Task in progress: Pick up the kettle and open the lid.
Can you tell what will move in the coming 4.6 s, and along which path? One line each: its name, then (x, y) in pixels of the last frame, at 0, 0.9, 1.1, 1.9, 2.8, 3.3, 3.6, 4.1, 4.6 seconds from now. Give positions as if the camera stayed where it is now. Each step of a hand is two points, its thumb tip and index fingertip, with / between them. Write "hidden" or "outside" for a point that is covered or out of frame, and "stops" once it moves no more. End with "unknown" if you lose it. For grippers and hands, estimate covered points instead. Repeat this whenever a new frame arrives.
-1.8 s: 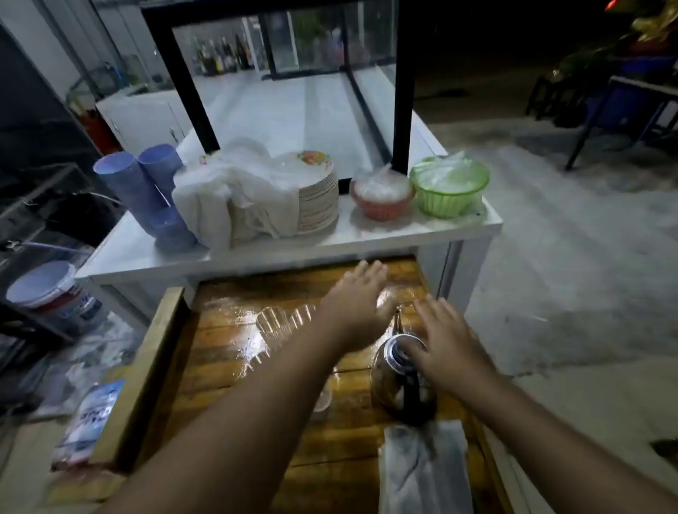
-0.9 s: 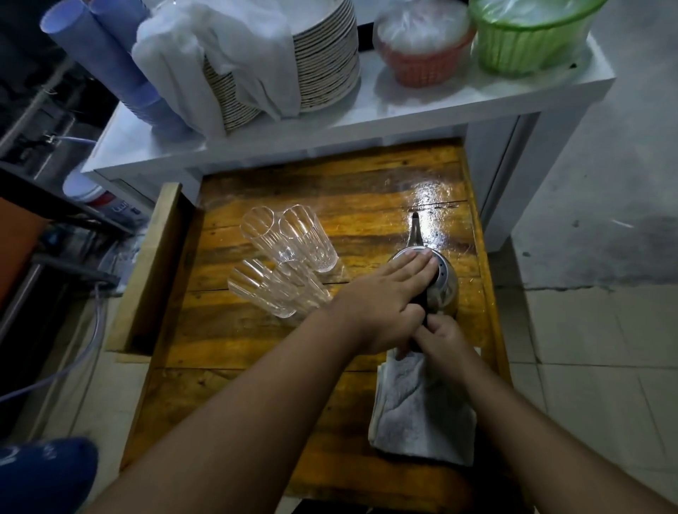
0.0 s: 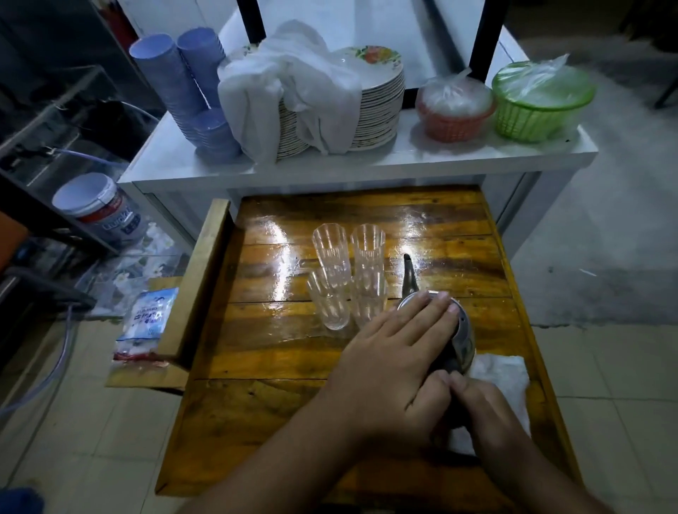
stainless steel kettle with black handle: (436, 348) (296, 371) (292, 367) (297, 370) (296, 370) (299, 367) (294, 365) (305, 369) (316, 363)
left hand: (444, 368)/(459, 299) (306, 345)/(328, 298) (303, 341)/(329, 297) (293, 337)/(325, 296) (292, 337)/(324, 294) (294, 335)/(327, 290) (292, 333)/(324, 288) (300, 346)/(330, 299) (308, 366)/(334, 308)
right hand: (451, 376)/(412, 394) (304, 363)/(311, 424) (306, 363)/(308, 423) (328, 353)/(310, 406) (337, 343)/(312, 393) (341, 341)/(316, 390) (340, 339)/(311, 391) (344, 351)/(317, 397) (346, 368)/(331, 410)

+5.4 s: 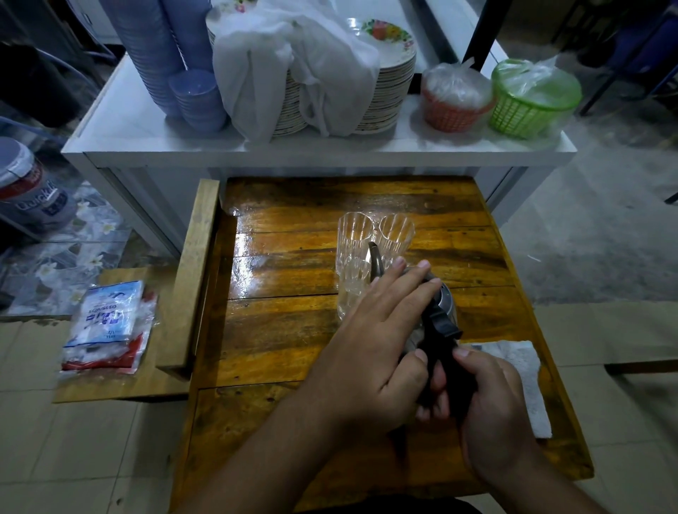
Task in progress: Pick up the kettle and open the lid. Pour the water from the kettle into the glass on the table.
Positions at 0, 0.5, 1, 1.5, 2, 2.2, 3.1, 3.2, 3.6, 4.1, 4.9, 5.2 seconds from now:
stainless steel kettle with black handle: (426, 339) (409, 291) (392, 281) (395, 271) (404, 266) (406, 264) (411, 266) (410, 271) (402, 281) (400, 269) (490, 333) (505, 336)
left hand: (419, 349)/(431, 274) (401, 260)/(413, 208) (377, 200)/(401, 197) (374, 170)/(395, 191) (380, 171)/(397, 188) (382, 172)/(398, 189) (388, 168)/(407, 187) (386, 161)/(410, 190) (394, 151)/(425, 202) (388, 134)/(431, 181) (453, 216)/(475, 246) (448, 224)/(469, 254)
right hand: (455, 347)/(431, 392) (433, 266)/(412, 305) (419, 233)/(395, 267) (413, 213)/(383, 242) (416, 209)/(386, 232) (418, 208)/(391, 229) (436, 214)/(413, 232) (443, 224)/(419, 241) (453, 254)/(431, 264) (463, 259)/(439, 264) (533, 302)/(517, 319) (531, 295)/(521, 309)

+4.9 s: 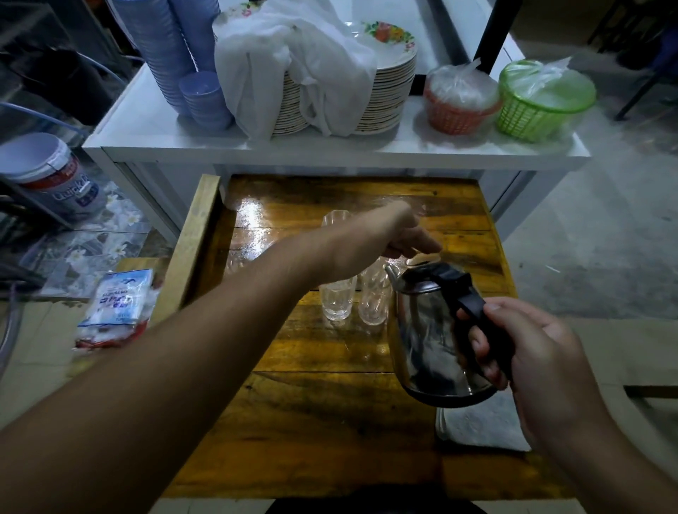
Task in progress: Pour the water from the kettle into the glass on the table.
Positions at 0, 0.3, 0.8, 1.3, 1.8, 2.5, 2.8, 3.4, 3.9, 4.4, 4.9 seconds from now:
stainless steel kettle with black handle: (440, 334) (458, 338) (471, 327) (470, 317) (471, 308) (483, 291) (493, 284) (482, 317) (475, 333) (468, 269) (453, 242)
left hand: (408, 214)/(439, 247) (407, 222)/(435, 254) (406, 220)/(430, 247) (398, 227)/(412, 247) (392, 228)/(410, 243) (392, 215)/(419, 228) (394, 209)/(425, 222) (427, 226)/(440, 246) (450, 220)/(461, 253) (441, 174)/(450, 193) (404, 179)/(413, 183)
right hand: (484, 305)/(464, 321) (484, 298)/(470, 311) (482, 277)/(469, 296) (470, 263)/(459, 288) (462, 242)/(458, 276) (471, 215)/(472, 252) (481, 207)/(478, 240) (513, 275)/(505, 303) (525, 314)/(513, 334) (510, 236)/(504, 263) (462, 181)/(458, 210)

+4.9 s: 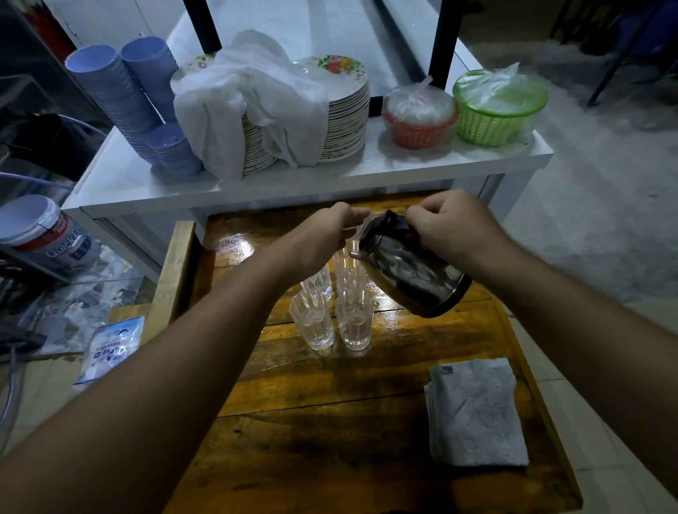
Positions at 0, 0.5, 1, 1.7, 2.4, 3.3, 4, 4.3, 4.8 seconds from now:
stainless steel kettle with black handle: (410, 266) (410, 242) (408, 231) (398, 220) (394, 211) (398, 209) (397, 207) (403, 216) (425, 259)
left hand: (353, 211)/(368, 210) (339, 210)/(354, 204) (335, 211)/(344, 204) (323, 213)/(344, 211) (320, 206)/(340, 201) (316, 203)/(336, 197) (313, 201)/(338, 199) (320, 204)/(342, 198) (375, 222)/(385, 215)
right hand: (405, 208)/(408, 235) (374, 183)/(389, 202) (355, 178)/(378, 185) (342, 175)/(368, 184) (334, 168)/(360, 174) (330, 165)/(360, 171) (328, 165)/(357, 169) (345, 170)/(375, 182) (437, 216)/(435, 232)

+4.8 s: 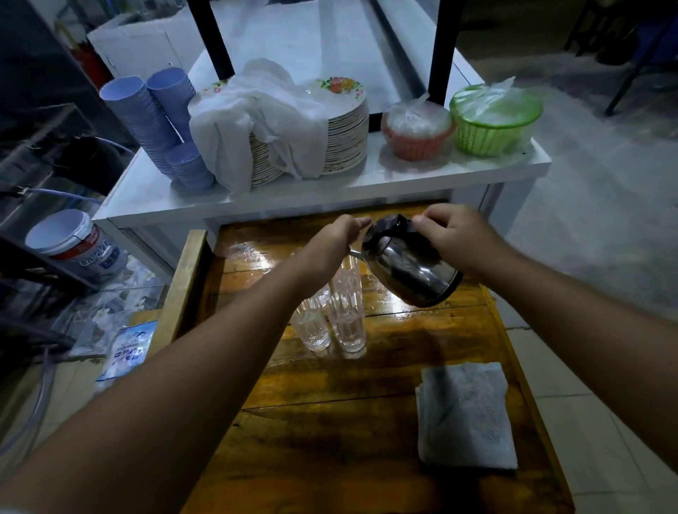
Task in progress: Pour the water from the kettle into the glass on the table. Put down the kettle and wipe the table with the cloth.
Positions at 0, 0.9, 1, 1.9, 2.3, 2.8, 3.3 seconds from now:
stainless steel kettle with black handle: (410, 262) (451, 300) (451, 300) (440, 304) stops
folded grey-white cloth: (465, 415) (465, 415) (465, 415) (422, 393) (348, 410) (319, 392) (373, 403)
left hand: (355, 225)/(370, 220) (468, 306)/(461, 271) (469, 304)/(462, 269) (306, 416)/(282, 377) (285, 413)/(279, 374) (260, 396)/(260, 372) (292, 410)/(278, 369)
right hand: (413, 219)/(414, 235) (462, 323)/(458, 319) (464, 323)/(460, 318) (375, 394)/(394, 360) (322, 433)/(326, 392) (281, 401)/(301, 363) (338, 416)/(353, 376)

